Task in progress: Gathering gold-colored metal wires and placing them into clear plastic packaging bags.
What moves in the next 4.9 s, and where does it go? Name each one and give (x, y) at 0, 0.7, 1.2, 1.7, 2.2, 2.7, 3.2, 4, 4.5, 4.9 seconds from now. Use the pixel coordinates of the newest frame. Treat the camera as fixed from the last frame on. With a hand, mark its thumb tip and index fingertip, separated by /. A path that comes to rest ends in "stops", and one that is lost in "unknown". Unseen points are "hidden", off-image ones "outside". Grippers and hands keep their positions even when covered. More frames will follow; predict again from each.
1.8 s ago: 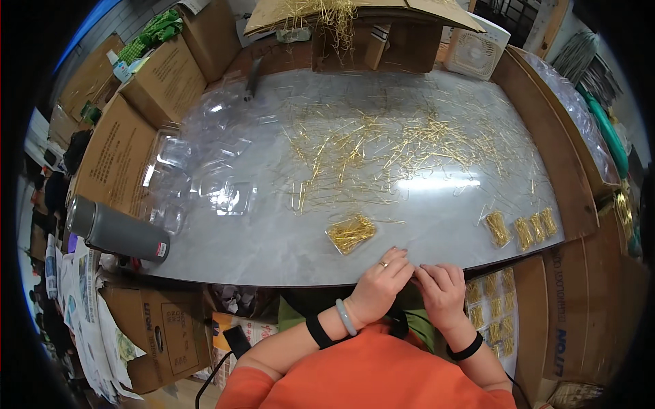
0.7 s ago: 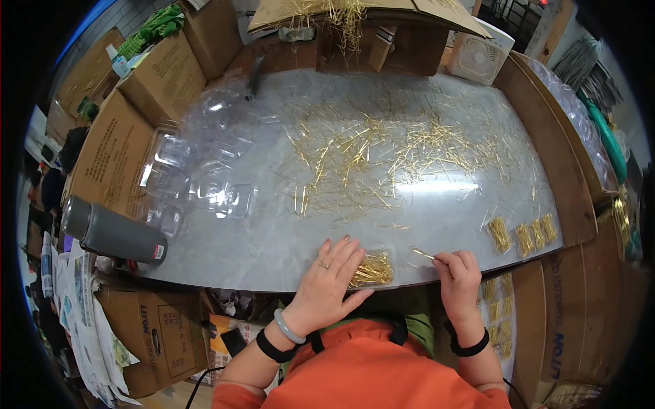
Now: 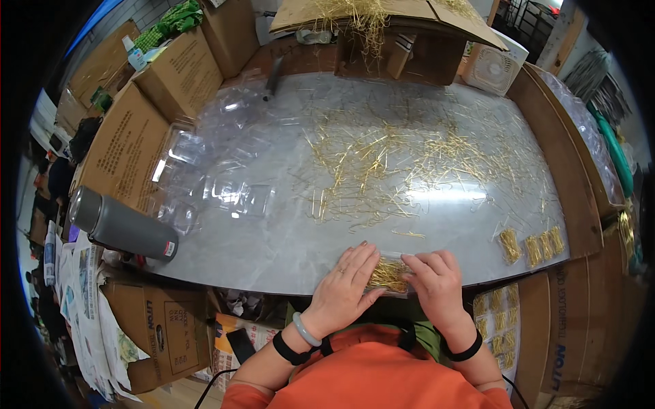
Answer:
clear plastic tray of gold wires: (386, 275) (388, 275) (390, 276) (388, 272) (388, 272) (388, 272) (390, 273) (411, 272) (315, 254) (312, 253)
left hand: (381, 290)/(377, 252) (377, 289)/(383, 259) (372, 299)/(371, 270) (444, 353)/(459, 325) (433, 377)/(438, 366) (392, 357)/(399, 332) (387, 286)/(388, 245) (394, 286)/(407, 257) (308, 268)/(302, 233) (379, 294)/(387, 276)
right hand: (408, 274)/(407, 257) (408, 289)/(407, 270) (453, 248)/(457, 226) (527, 230)/(527, 219) (495, 293)/(505, 287) (475, 284)/(466, 278) (443, 291)/(449, 279) (487, 258)/(488, 248) (416, 250)/(403, 231) (433, 265)/(429, 248)

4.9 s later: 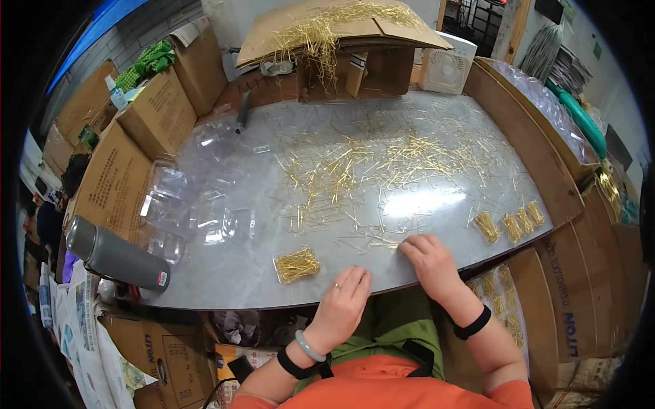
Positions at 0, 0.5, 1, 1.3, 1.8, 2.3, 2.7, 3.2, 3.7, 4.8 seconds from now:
small bunch of gold wires: (385, 243) (393, 254) (391, 260) (387, 262) (388, 266) (391, 268) (386, 269) (374, 272) (382, 278) (378, 288)
left hand: (366, 294)/(370, 275) (380, 281)/(378, 258) (384, 277)/(376, 261) (385, 286)/(374, 258) (382, 282)/(383, 260) (384, 281)/(381, 261) (379, 279)/(375, 259) (371, 284)/(370, 264) (365, 287)/(372, 273) (368, 290)/(371, 281)
right hand: (414, 259)/(405, 243) (407, 265)/(411, 241) (409, 267)/(408, 245) (410, 267)/(405, 252) (398, 249)/(395, 224) (405, 267)/(402, 249) (396, 275)/(399, 247) (384, 272)/(382, 253) (392, 287)/(391, 269) (388, 296)/(384, 281)

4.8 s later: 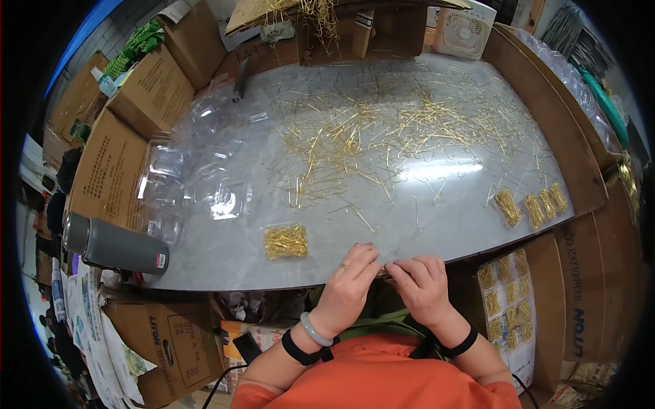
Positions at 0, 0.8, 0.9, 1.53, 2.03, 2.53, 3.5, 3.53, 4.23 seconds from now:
clear plastic tray of gold wires: (508, 208) (508, 208) (508, 208) (507, 207) (446, 244) (447, 241) (435, 244) stops
small bunch of gold wires: (384, 271) (442, 266) (482, 239) (510, 211) (443, 249) hidden hidden hidden hidden
left hand: (373, 273)/(377, 264) (427, 272)/(439, 253) (451, 253)/(465, 225) (485, 210)/(494, 190) (425, 277)/(425, 232) (435, 270)/(438, 218) (425, 263)/(418, 203) (424, 264)/(420, 204) (430, 269)/(424, 223)
right hand: (395, 280)/(391, 264) (449, 270)/(456, 262) (492, 251)/(498, 246) (508, 219)/(513, 219) (453, 261)/(458, 255) (457, 258)/(469, 241) (423, 258)/(444, 227) (423, 258)/(444, 225) (459, 238)/(464, 217)

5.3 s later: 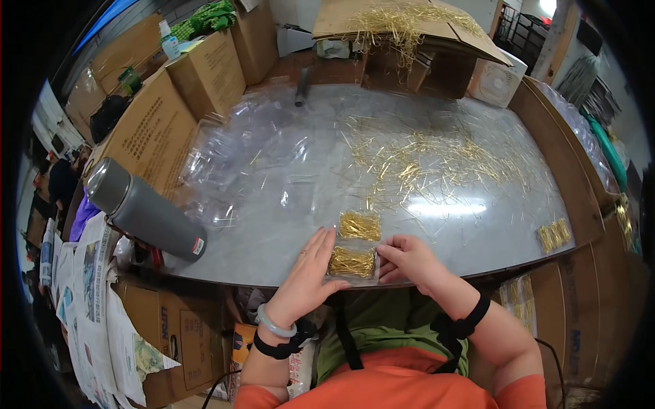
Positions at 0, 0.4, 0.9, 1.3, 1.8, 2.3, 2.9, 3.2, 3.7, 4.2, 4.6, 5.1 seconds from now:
clear plastic tray of gold wires: (359, 226) (374, 228) (533, 289) (565, 359) (533, 371) stops
clear plastic tray of gold wires: (352, 263) (364, 265) (523, 319) (558, 368) (524, 378) stops
clear plastic tray of gold wires: (547, 238) (547, 238) (547, 238) (547, 238) (547, 238) (547, 238) (547, 238) (544, 239) (512, 314) (483, 347) (481, 351) (520, 379)
clear plastic tray of gold wires: (556, 234) (556, 234) (556, 234) (556, 234) (556, 234) (556, 234) (556, 234) (553, 233) (519, 285) (495, 318) (496, 320) (534, 366)
left hand: (344, 284)/(332, 230) (357, 291)/(342, 231) (476, 350)/(497, 282) (452, 273)/(463, 230) (444, 248)/(451, 215) (444, 258)/(449, 223) (456, 266)/(461, 230) (458, 268)/(463, 233) (484, 280)/(489, 255) (483, 329)/(483, 311) (488, 317)/(491, 305) (456, 274)/(461, 262)
right hand: (377, 247)/(373, 251) (388, 247)/(387, 256) (524, 316)/(518, 321) (548, 382)/(544, 384) (517, 388)/(513, 390) (524, 386)/(518, 392) (555, 250)/(550, 253) (547, 248)/(543, 253) (516, 309)/(511, 315) (489, 339)/(483, 346) (490, 341)/(485, 346) (524, 384)/(521, 386)

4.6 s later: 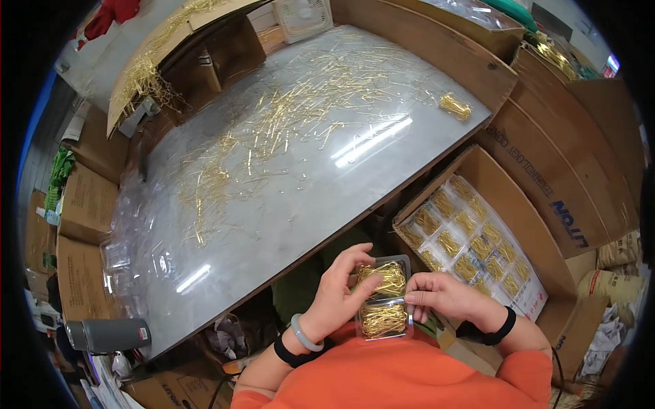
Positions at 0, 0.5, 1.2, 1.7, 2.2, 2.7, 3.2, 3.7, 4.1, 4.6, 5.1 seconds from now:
clear plastic tray of gold wires: (384, 320) (502, 300) (484, 323) stops
clear plastic tray of gold wires: (383, 279) (517, 275) (498, 306) (494, 313) stops
clear plastic tray of gold wires: (454, 106) (454, 106) (454, 106) (454, 106) (454, 106) (467, 122) (539, 269) (528, 292) (526, 288) (530, 286) (523, 275)
left hand: (375, 278)/(374, 260) (297, 257)/(298, 240) (267, 232)/(264, 215) (268, 235)/(263, 215) (290, 234)/(279, 215) (293, 235)/(282, 217) (283, 233)/(275, 214) (277, 230)/(270, 212) (276, 230)/(268, 213) (281, 230)/(273, 212) (294, 228)/(288, 214)
right hand: (407, 295)/(408, 301) (516, 298)/(514, 301) (496, 324)/(494, 328) (499, 332)/(498, 336) (485, 128)/(481, 132) (482, 127)/(480, 132) (544, 277)/(541, 282) (535, 296)/(531, 301) (534, 292)/(530, 295) (525, 282)/(543, 285) (539, 271)/(547, 271)

